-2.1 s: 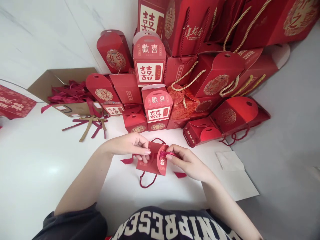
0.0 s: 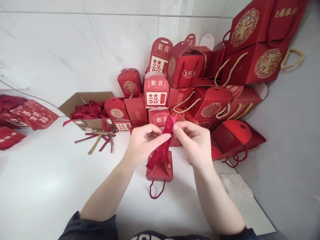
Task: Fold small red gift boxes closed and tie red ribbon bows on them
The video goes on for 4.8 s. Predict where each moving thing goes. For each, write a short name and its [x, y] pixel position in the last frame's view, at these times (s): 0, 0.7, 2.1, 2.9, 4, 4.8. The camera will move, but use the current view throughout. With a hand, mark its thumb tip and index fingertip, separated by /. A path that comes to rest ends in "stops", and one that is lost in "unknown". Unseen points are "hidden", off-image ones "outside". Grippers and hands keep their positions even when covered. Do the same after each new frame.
small red gift box with cord handles: [160, 168] [160, 168] [164, 168] [170, 170] [171, 168] hidden
red satin ribbon: [162, 143] [160, 142] [170, 131] [179, 134] [174, 156] [170, 161]
left hand: [169, 136]/[164, 138] [169, 133]/[157, 138] [162, 169]/[167, 168] [172, 167]/[174, 166] [173, 168]/[174, 171] unknown
right hand: [172, 126]/[170, 130] [166, 129]/[164, 133] [176, 118]/[176, 124] [187, 117]/[186, 123] [180, 154]/[179, 154] [151, 189]/[147, 189]

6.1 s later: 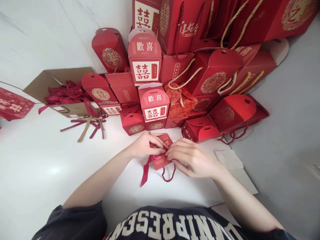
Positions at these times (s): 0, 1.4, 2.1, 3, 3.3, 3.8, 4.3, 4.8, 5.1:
red satin ribbon: [154, 157] [167, 153] [168, 153] [174, 142] [172, 150] [165, 148] [164, 151] [162, 151] [161, 151]
left hand: [165, 152]/[166, 153] [160, 148]/[163, 147] [161, 147]/[164, 147] [160, 148]/[164, 147] [160, 149]/[165, 147] [160, 149]/[155, 150] [157, 154]/[147, 157] [152, 156]/[145, 158] [150, 155]/[142, 156]
right hand: [174, 159]/[170, 160] [171, 143]/[167, 140] [171, 145]/[164, 143] [194, 134]/[191, 126] [184, 155]/[174, 138] [173, 148]/[170, 139] [177, 148]/[177, 143] [173, 150]/[182, 155] [172, 150]/[178, 157]

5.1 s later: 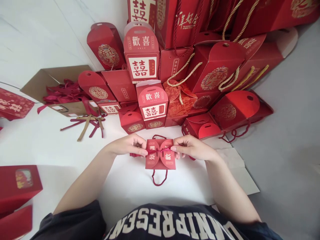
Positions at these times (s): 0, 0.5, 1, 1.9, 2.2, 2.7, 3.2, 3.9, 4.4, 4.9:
red satin ribbon: [160, 150] [158, 151] [159, 154] [157, 152] [156, 153] [155, 151] [158, 151] [153, 151] stops
left hand: [148, 155]/[140, 156] [141, 160]/[138, 160] [140, 164]/[139, 162] [138, 161]/[137, 159] [143, 164]/[143, 165] [155, 151]/[153, 152] [156, 154]/[160, 147] [158, 151]/[159, 151] [158, 150]/[151, 149] [158, 147]/[154, 149]
right hand: [171, 149]/[177, 156] [171, 150]/[178, 155] [165, 157]/[175, 155] [172, 151]/[180, 155] [170, 150]/[178, 154] [169, 150]/[177, 154] [175, 155]/[175, 158] [159, 150]/[158, 142] [162, 145]/[162, 146] [162, 152]/[158, 154]

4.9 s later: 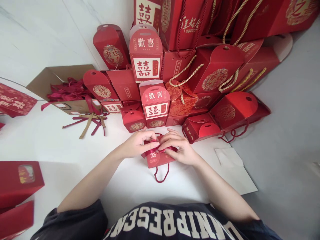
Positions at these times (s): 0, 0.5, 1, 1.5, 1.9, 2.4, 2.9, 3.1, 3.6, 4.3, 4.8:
small red gift box with cord handles: [160, 153] [161, 153] [162, 153] [162, 151] [161, 151] [161, 150] [158, 147] stops
left hand: [159, 144]/[156, 146] [158, 149]/[160, 143] [155, 146]/[158, 148] [155, 144]/[154, 145] [157, 146]/[152, 149] [149, 146]/[143, 150] [146, 146]/[151, 139] [144, 148]/[149, 149] [143, 143]/[151, 146] [150, 140]/[144, 145] [153, 137]/[142, 143]
right hand: [163, 149]/[160, 151] [164, 148]/[162, 146] [165, 145]/[163, 144] [163, 146]/[161, 145] [164, 145]/[163, 146] [170, 142]/[172, 144] [171, 137]/[167, 133] [169, 138]/[166, 135] [168, 140]/[169, 141] [167, 138]/[170, 143] [174, 151]/[171, 145]

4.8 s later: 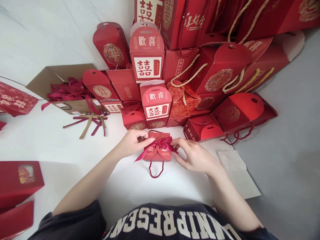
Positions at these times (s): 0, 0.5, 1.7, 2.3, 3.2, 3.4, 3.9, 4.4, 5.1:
left hand: [154, 139]/[142, 145] [155, 139]/[145, 146] [161, 151]/[154, 140] [161, 153]/[147, 147] [153, 141]/[145, 148] [154, 141]/[146, 147] [151, 139]/[140, 145] [150, 135]/[143, 145] [152, 133]/[144, 141]
right hand: [175, 153]/[172, 147] [173, 147]/[167, 143] [173, 140]/[179, 152] [170, 132]/[166, 131] [167, 140]/[173, 148] [169, 140]/[175, 148] [172, 140]/[175, 146] [173, 134]/[169, 132] [144, 153]/[145, 144]

